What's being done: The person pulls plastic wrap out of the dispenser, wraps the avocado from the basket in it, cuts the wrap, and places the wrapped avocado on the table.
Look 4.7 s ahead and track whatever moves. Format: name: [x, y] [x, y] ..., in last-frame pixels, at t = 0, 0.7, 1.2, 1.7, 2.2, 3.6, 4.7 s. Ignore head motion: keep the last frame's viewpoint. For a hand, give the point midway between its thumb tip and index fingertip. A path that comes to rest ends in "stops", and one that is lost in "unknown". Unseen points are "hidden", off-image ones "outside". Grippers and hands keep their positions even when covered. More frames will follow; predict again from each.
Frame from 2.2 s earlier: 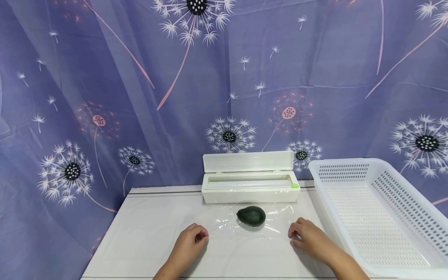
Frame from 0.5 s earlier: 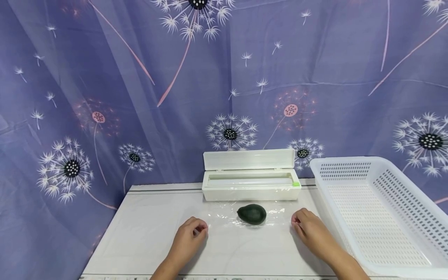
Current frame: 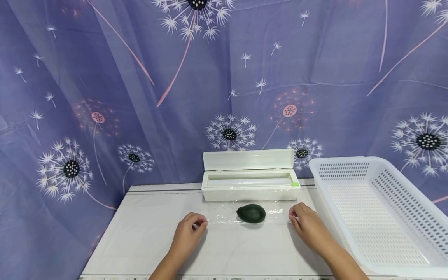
dark green avocado: [251, 213] [251, 213] [251, 213] [251, 213] [250, 211] [254, 205] [255, 202]
clear plastic wrap sheet: [249, 212] [248, 212] [246, 213] [246, 213] [247, 209] [253, 202] [254, 201]
left hand: [209, 223] [210, 220] [210, 221] [210, 220] [218, 215] [253, 210] [256, 201]
right hand: [293, 217] [286, 210] [260, 216] [257, 213] [256, 212] [257, 198] [259, 200]

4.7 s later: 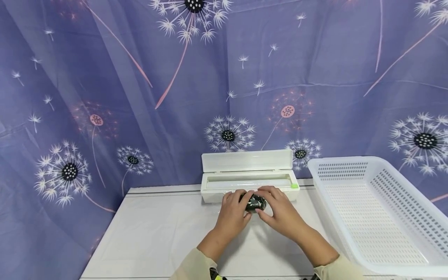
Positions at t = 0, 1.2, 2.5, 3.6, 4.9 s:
dark green avocado: [254, 203] [251, 195] [252, 193] [253, 190] [252, 182]
clear plastic wrap sheet: [253, 201] [251, 195] [252, 193] [253, 190] [252, 182]
left hand: [255, 202] [250, 194] [252, 193] [252, 191] [251, 181]
right hand: [258, 201] [257, 196] [256, 192] [259, 191] [259, 181]

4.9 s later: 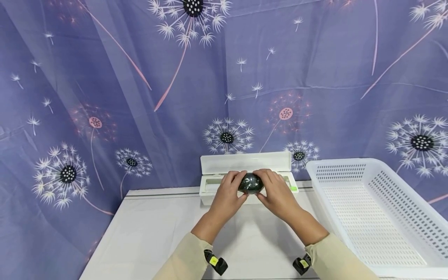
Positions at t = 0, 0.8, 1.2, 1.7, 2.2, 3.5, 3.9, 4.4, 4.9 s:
dark green avocado: [251, 184] [251, 182] [251, 182] [251, 181] [252, 179] [253, 180] [253, 185] [254, 195] [254, 204]
clear plastic wrap sheet: [251, 184] [251, 183] [251, 183] [251, 182] [252, 180] [253, 181] [253, 186] [254, 195] [254, 203]
left hand: [250, 182] [250, 182] [250, 181] [250, 180] [250, 179] [252, 179] [252, 185] [254, 194] [255, 205]
right hand: [258, 183] [258, 182] [258, 182] [259, 181] [259, 180] [262, 180] [262, 185] [262, 195] [262, 205]

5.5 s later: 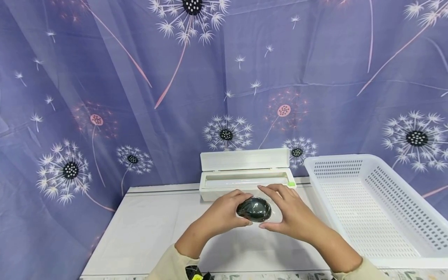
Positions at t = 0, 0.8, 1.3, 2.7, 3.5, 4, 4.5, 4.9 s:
dark green avocado: [254, 210] [251, 215] [250, 215] [253, 207] [251, 205] [251, 201] [250, 197] [249, 193]
clear plastic wrap sheet: [253, 208] [251, 213] [250, 213] [252, 204] [251, 203] [251, 200] [250, 197] [249, 193]
left hand: [254, 209] [255, 216] [252, 213] [253, 207] [253, 207] [251, 200] [250, 198] [249, 193]
right hand: [261, 207] [253, 216] [254, 216] [254, 204] [256, 206] [256, 202] [255, 196] [255, 194]

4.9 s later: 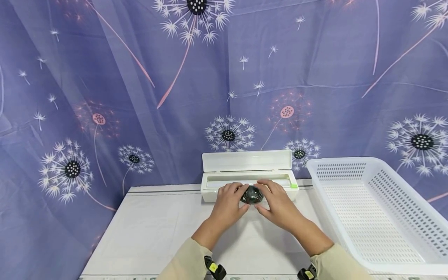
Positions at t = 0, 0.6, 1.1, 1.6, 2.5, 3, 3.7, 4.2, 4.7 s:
dark green avocado: [251, 194] [251, 191] [250, 188] [251, 187] [251, 182] [251, 181] [252, 179] stops
clear plastic wrap sheet: [251, 194] [251, 191] [250, 188] [251, 187] [251, 183] [251, 182] [252, 180] stops
left hand: [251, 195] [250, 192] [249, 188] [247, 187] [246, 182] [246, 180] stops
right hand: [257, 195] [259, 192] [259, 188] [259, 187] [259, 181] [260, 180] stops

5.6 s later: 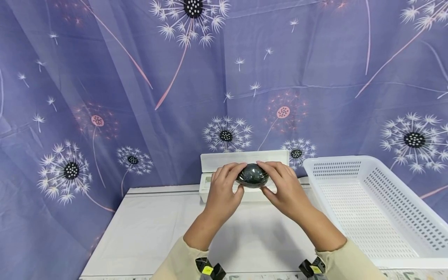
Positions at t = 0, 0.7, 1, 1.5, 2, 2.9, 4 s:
dark green avocado: [252, 176] [253, 184] [253, 192] [254, 204] [252, 212] [250, 218] [249, 210]
clear plastic wrap sheet: [252, 177] [253, 184] [253, 192] [253, 203] [250, 211] [250, 214] [249, 208]
left hand: [246, 175] [247, 183] [248, 191] [250, 203] [249, 212] [248, 215] [251, 209]
right hand: [262, 175] [264, 184] [264, 191] [265, 203] [261, 213] [256, 220] [255, 210]

